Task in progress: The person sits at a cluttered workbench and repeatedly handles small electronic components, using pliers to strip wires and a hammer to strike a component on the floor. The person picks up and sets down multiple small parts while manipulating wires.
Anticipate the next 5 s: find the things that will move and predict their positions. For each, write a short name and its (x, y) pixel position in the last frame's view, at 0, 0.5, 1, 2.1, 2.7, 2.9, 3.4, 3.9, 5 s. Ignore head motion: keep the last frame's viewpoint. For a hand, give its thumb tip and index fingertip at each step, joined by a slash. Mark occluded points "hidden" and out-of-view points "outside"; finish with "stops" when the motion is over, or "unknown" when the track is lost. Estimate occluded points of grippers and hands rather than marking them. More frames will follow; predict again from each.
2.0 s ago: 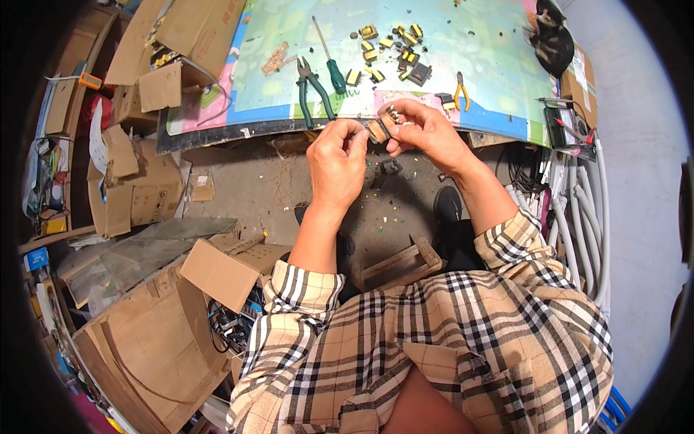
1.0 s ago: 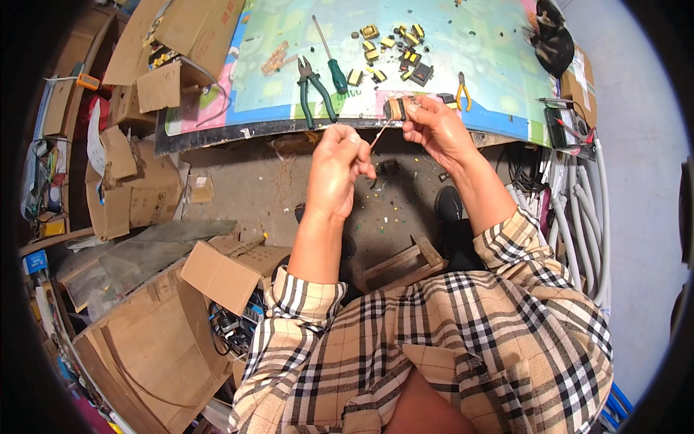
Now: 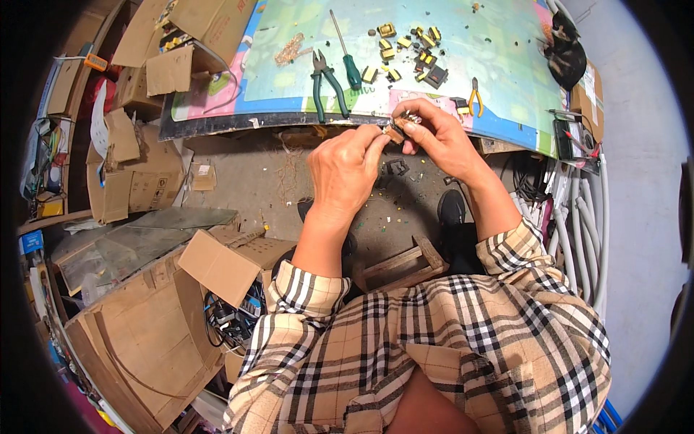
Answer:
small copper-wound transformer: (400, 127) (404, 134) (413, 115) (403, 129) (401, 130) (399, 127) (401, 130) (397, 146) (405, 152)
length of copper winding wire: (388, 131) (380, 136) (387, 136) (396, 131) (376, 140) (376, 138) (376, 141) (361, 142) (390, 159)
left hand: (385, 139)/(374, 134) (369, 133)/(366, 144) (371, 145)/(366, 158) (385, 147)/(384, 126) (344, 128)/(351, 135) (344, 128)/(351, 136) (346, 126)/(355, 140) (307, 113)/(316, 124) (399, 169)/(389, 167)
right hand: (405, 127)/(398, 117) (409, 134)/(404, 121) (412, 119)/(412, 107) (413, 121)/(406, 119) (407, 128)/(405, 126) (405, 125)/(404, 122) (403, 130)/(409, 124) (402, 150)/(407, 141) (409, 157)/(411, 148)

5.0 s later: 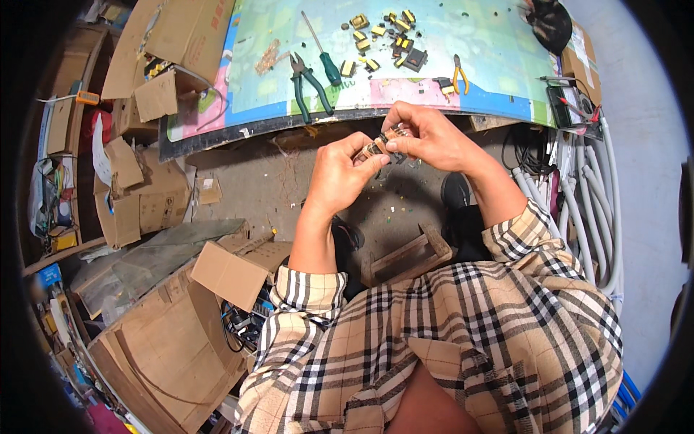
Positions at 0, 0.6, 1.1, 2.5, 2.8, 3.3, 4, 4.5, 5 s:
small copper-wound transformer: (386, 141) (420, 107) (445, 99) hidden (424, 88) stops
length of copper winding wire: (372, 150) (382, 135) (332, 126) (361, 130) (350, 150) (363, 150) (362, 152) (352, 152) (378, 179)
black plastic bobbin end piece: (370, 151) (354, 160) (247, 157) hidden hidden (386, 157) (386, 158) (361, 145) (357, 157)
left hand: (384, 159)/(374, 158) (363, 168)/(349, 172) (256, 162)/(243, 177) (332, 152)/(335, 156) (343, 156)/(350, 164) (349, 168)/(353, 182) (351, 159)/(352, 152) (350, 158)/(346, 148) (348, 163)/(347, 156)
right hand: (390, 145)/(392, 136) (419, 109)/(420, 102) (444, 97)/(445, 94) (393, 88)/(392, 79) (366, 146)/(366, 139) (379, 138)/(386, 141) (372, 140)/(377, 143) (367, 152)/(363, 137) (371, 157)/(370, 146)

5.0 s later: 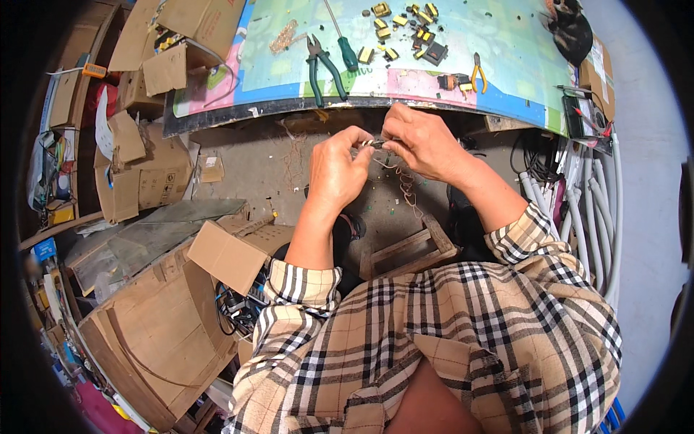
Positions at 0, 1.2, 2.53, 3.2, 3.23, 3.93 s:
length of copper winding wire: (396, 168) (380, 161) (380, 149) (371, 152) (371, 152) (351, 151)
black plastic bobbin end piece: (376, 143) (376, 136) (379, 139) (395, 148) (393, 148) hidden
left hand: (366, 149)/(365, 141) (365, 140)/(365, 138) (369, 147)/(366, 143) (353, 144)/(351, 140) (353, 146)/(350, 142) (324, 131)/(331, 122)
right hand: (391, 145)/(391, 134) (383, 137)/(384, 132) (387, 139)/(389, 135) (398, 147)/(401, 147) (402, 140)/(404, 140) (382, 183)/(379, 171)

